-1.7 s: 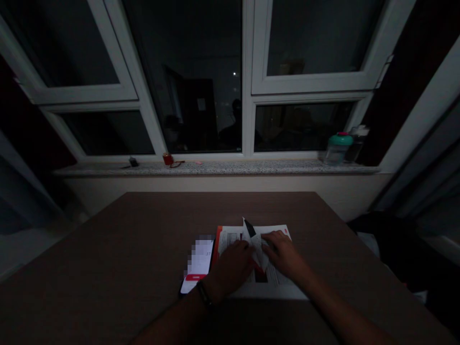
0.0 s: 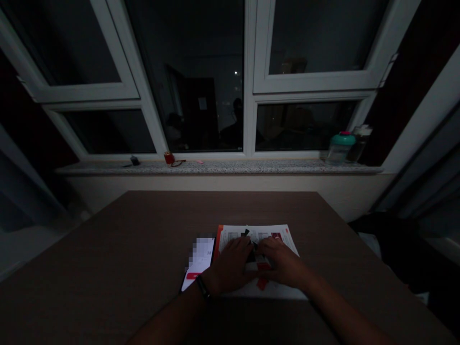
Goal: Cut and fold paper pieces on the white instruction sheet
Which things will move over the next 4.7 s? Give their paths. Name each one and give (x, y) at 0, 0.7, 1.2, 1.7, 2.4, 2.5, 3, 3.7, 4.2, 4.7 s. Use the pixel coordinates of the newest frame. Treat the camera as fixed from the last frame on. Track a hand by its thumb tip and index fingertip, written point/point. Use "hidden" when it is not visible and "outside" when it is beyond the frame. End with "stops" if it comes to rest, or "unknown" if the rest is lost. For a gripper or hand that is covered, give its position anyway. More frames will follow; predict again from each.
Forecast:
folded red, black and white printed paper: (257, 256) (256, 259) (256, 258) (256, 258) (255, 258) (255, 257) (257, 257) (258, 250) stops
left hand: (260, 275)/(257, 251) (240, 256)/(252, 249) (255, 276)/(257, 253) (261, 285)/(259, 253) (262, 288)/(261, 253) (262, 287)/(261, 253) (262, 269)/(259, 255) (258, 261)/(261, 259) (258, 268)/(259, 269) (258, 273)/(261, 269)
right hand: (259, 275)/(254, 258) (273, 259)/(258, 252) (269, 263)/(257, 255) (264, 277)/(255, 255) (263, 276)/(256, 254) (262, 275)/(256, 255) (261, 276)/(255, 255) (256, 243)/(260, 253) (254, 239)/(258, 248) (263, 247)/(259, 245)

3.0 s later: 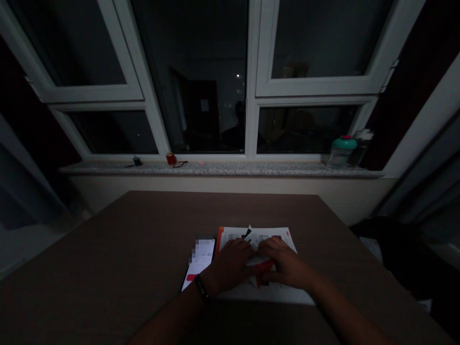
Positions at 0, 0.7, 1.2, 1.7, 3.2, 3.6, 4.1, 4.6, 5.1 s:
folded red, black and white printed paper: (257, 260) (259, 253) (259, 250) (259, 249) (259, 251) (260, 250) (259, 250) (257, 248) (255, 247)
left hand: (262, 272)/(259, 258) (258, 264)/(262, 262) (259, 271)/(259, 272) (259, 276)/(261, 272) (265, 287)/(265, 268) (265, 288)/(264, 270) (264, 283)/(266, 264) stops
right hand: (262, 279)/(255, 258) (257, 245)/(261, 256) (255, 241)/(258, 250) (264, 249)/(260, 248) (267, 243)/(262, 243) (268, 243)/(264, 242) (271, 246)/(262, 240) (269, 247)/(265, 249) (271, 255)/(257, 251)

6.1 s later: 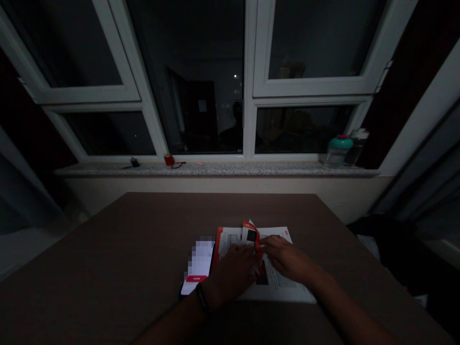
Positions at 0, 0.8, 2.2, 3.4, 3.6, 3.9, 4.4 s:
left hand: (256, 276)/(260, 259) (255, 277)/(262, 263) (259, 286)/(264, 278) (255, 287)/(261, 278) (255, 287)/(261, 277) (255, 285)/(263, 275) (256, 286)/(266, 279)
right hand: (274, 257)/(256, 253) (273, 260)/(255, 253) (263, 254)/(254, 251) (261, 260)/(253, 249) (261, 259)/(253, 250) (261, 257)/(253, 251) (261, 256)/(253, 251)

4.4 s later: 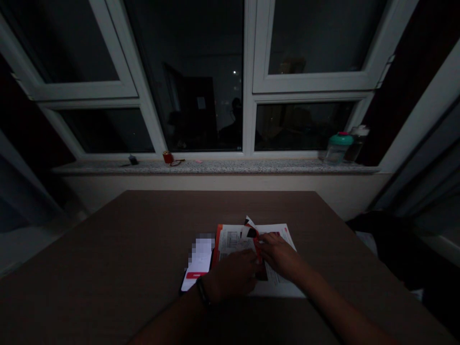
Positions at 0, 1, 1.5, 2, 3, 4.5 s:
left hand: (255, 282)/(265, 275) (254, 279)/(265, 262) (259, 273)/(265, 260) (261, 281)/(264, 260) (259, 281)/(263, 264) (257, 270)/(259, 266)
right hand: (261, 252)/(253, 248) (264, 261)/(252, 245) (263, 254)/(253, 249) (260, 251)/(253, 248) (264, 243)/(256, 246) (259, 252)/(253, 253)

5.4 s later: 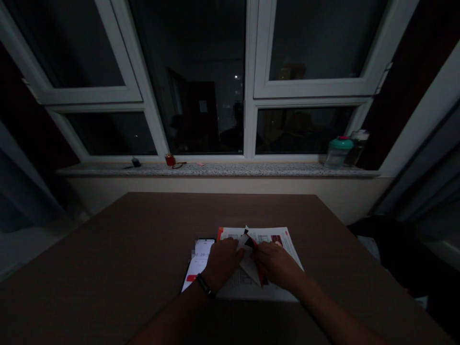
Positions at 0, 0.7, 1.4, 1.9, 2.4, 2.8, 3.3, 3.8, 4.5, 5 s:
folded red, black and white printed paper: (249, 255) (247, 256) (246, 256) (246, 255) (251, 251) (255, 249) stops
right hand: (258, 262)/(252, 261) (256, 263)/(251, 260) (253, 265)/(249, 263) (253, 264)/(248, 261) (256, 259)/(253, 258) (263, 255)/(257, 255) (262, 257)/(253, 252) stops

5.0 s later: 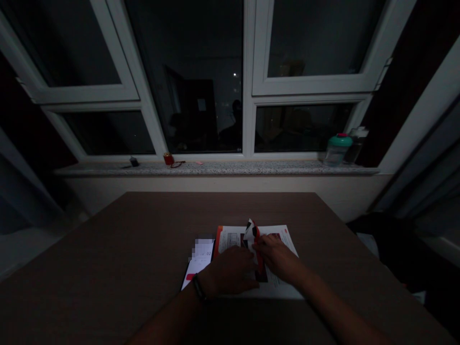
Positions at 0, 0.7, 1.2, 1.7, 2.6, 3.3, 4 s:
left hand: (258, 287)/(258, 274) (255, 281)/(257, 270) (255, 282)/(257, 273) (259, 298)/(261, 281) (253, 283)/(259, 269) (252, 277)/(255, 270) (248, 267)/(254, 256)

